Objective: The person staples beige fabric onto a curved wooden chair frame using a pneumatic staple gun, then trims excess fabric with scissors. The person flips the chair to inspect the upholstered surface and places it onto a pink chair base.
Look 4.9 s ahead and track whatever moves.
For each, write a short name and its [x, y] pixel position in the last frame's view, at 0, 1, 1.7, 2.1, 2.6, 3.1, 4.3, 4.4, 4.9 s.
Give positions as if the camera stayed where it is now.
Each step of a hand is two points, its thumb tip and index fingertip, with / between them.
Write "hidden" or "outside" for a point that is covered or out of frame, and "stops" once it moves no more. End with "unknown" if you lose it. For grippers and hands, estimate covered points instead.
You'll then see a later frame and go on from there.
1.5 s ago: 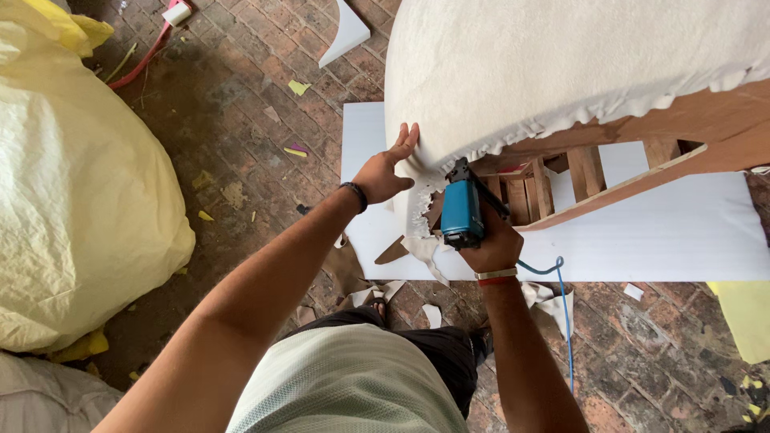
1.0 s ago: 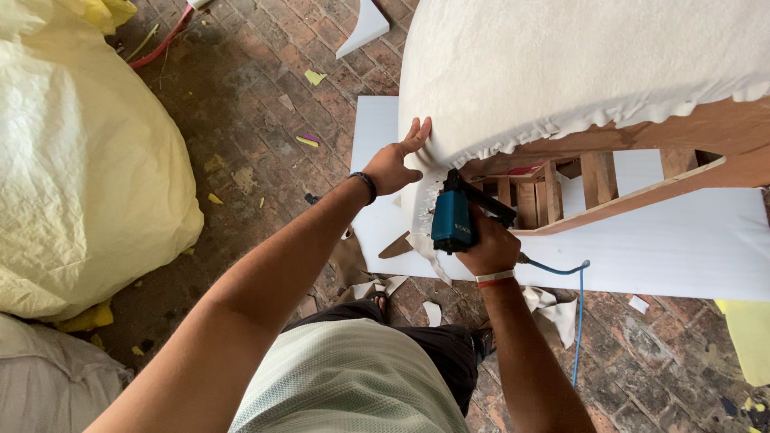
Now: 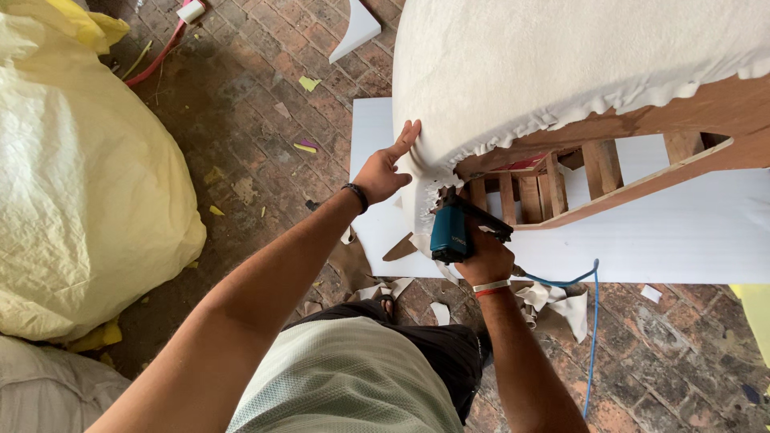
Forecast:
blue pneumatic staple gun: [452, 230] [478, 246] [680, 188] [638, 154] [616, 162] [604, 189] outside outside outside
left hand: [407, 181]/[420, 119] [420, 173]/[421, 121] [566, 138]/[624, 49] [545, 140]/[594, 40] [544, 142]/[590, 37] [546, 144]/[592, 48] [735, 107]/outside [740, 104]/outside [718, 111]/outside
right hand: [450, 241]/[466, 214] [470, 261]/[497, 232] [664, 201]/[698, 175] [622, 176]/[641, 157] [601, 175]/[633, 137] [592, 208]/[611, 187] [753, 174]/[756, 183] [745, 181]/[752, 188] [768, 173]/outside

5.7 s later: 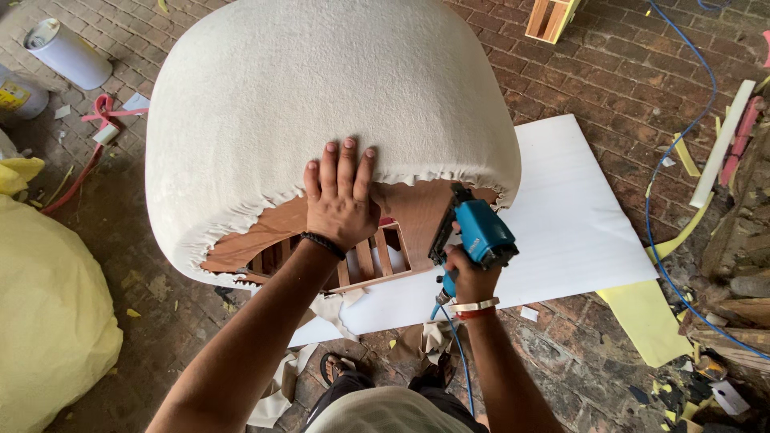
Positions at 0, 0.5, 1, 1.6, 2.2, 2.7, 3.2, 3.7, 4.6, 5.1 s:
blue pneumatic staple gun: [479, 232] [493, 222] [498, 229] [495, 224] [504, 229] [500, 240] [525, 280] outside outside outside
left hand: [367, 190]/[366, 148] [370, 196]/[363, 149] [371, 193]/[363, 147] [367, 193]/[355, 146] [367, 191]/[354, 147] [363, 187]/[354, 146] [375, 182]/[367, 133] [429, 322]/[433, 282] outside outside
right hand: [450, 249]/[456, 227] [464, 236]/[470, 217] [468, 244]/[474, 225] [466, 239]/[470, 223] [475, 243]/[481, 225] [471, 255]/[477, 236] [494, 294]/[502, 272] outside outside outside

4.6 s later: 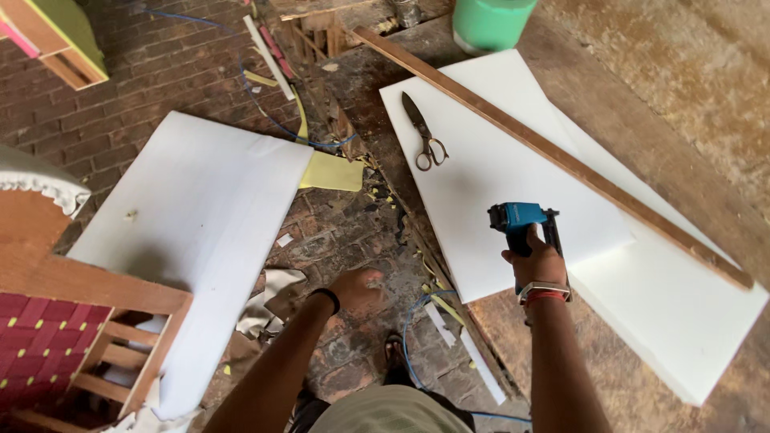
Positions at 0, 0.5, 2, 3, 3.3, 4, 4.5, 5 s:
beige upholstered curved chair: [66, 307] [66, 307] [66, 307] outside outside outside outside outside
left hand: [379, 295]/[378, 276] [299, 293]/[293, 279] outside outside outside outside outside outside
right hand: [506, 255]/[531, 224] [447, 224]/[464, 208] outside outside outside outside outside outside

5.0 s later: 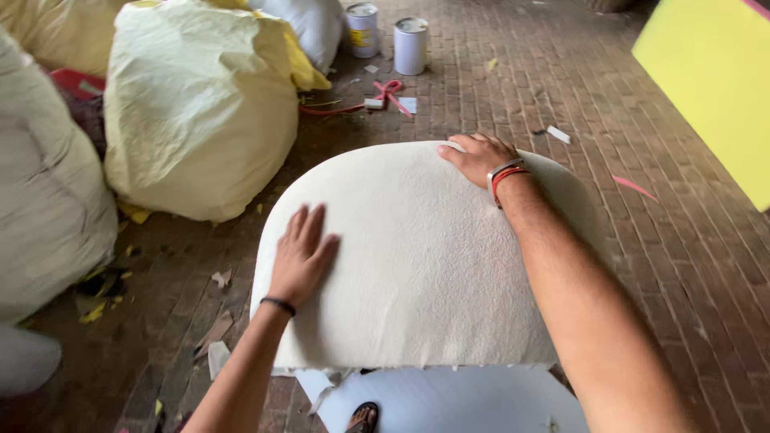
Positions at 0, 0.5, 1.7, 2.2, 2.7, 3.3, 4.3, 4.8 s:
beige upholstered curved chair: [421, 259] [484, 295] [565, 285] [597, 288] [603, 234] [551, 171] [561, 146] [623, 138]
left hand: [334, 241]/[317, 210] [352, 312]/[323, 296] [516, 206]/[494, 187] [561, 179]/[538, 179] [607, 150]/[627, 138] [493, 87]/[498, 82] [524, 125]/[506, 87] [594, 120]/[612, 79]
right hand: [442, 149]/[454, 137] [593, 186]/[591, 172] [636, 286]/[727, 275] [687, 360]/[765, 408] [690, 280]/[754, 310] [617, 81]/[671, 76] [686, 79]/[723, 79] [743, 153]/[769, 177]

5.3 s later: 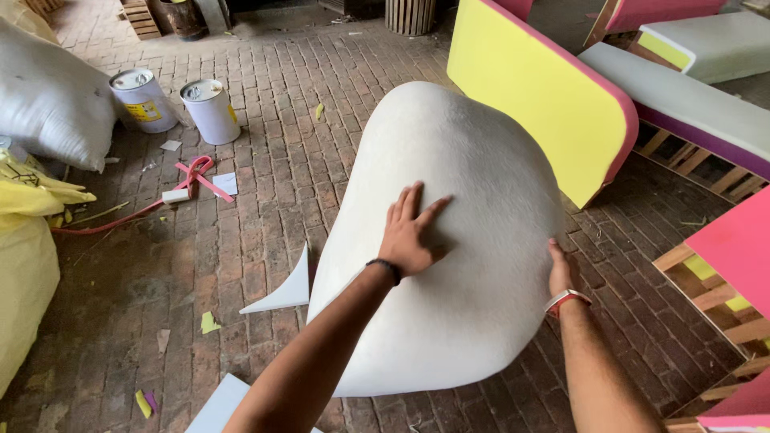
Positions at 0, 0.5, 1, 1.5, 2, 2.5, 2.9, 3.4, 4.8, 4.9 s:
beige upholstered curved chair: [439, 247] [434, 225] [455, 200] [447, 223] [512, 257] [600, 303] [562, 333] [536, 355] [489, 361] [489, 361]
left hand: [447, 254]/[446, 197] [440, 255]/[392, 214] [479, 225]/[422, 202] [465, 194]/[425, 181] [544, 283]/[493, 247] [528, 336]/[496, 323] [469, 308]/[451, 293] outside/[444, 432] outside/[537, 379] outside/[540, 377]
right hand: [553, 238]/[551, 245] [546, 151]/[545, 157] [539, 114]/[528, 126] [547, 140]/[529, 152] [666, 236]/[643, 239] [745, 322]/[711, 321] [709, 353]/[671, 352] [495, 417]/[460, 423] outside/[560, 379] outside/[554, 376]

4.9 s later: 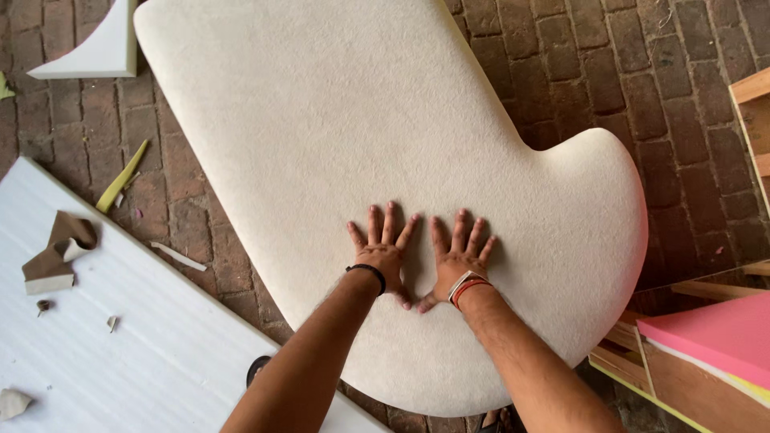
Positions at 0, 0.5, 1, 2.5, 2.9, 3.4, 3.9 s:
left hand: [405, 312]/[413, 216] [408, 317]/[411, 227] [344, 225]/[322, 145] [396, 36]/[411, 9] [315, 23]/outside [275, 17]/[284, 31] [272, 40]/[275, 30]
right hand: [419, 312]/[438, 217] [421, 320]/[437, 227] [428, 326]/[447, 235] [428, 40]/[466, 55] [445, 50]/[477, 63] [294, 3]/outside [266, 15]/[282, 17]

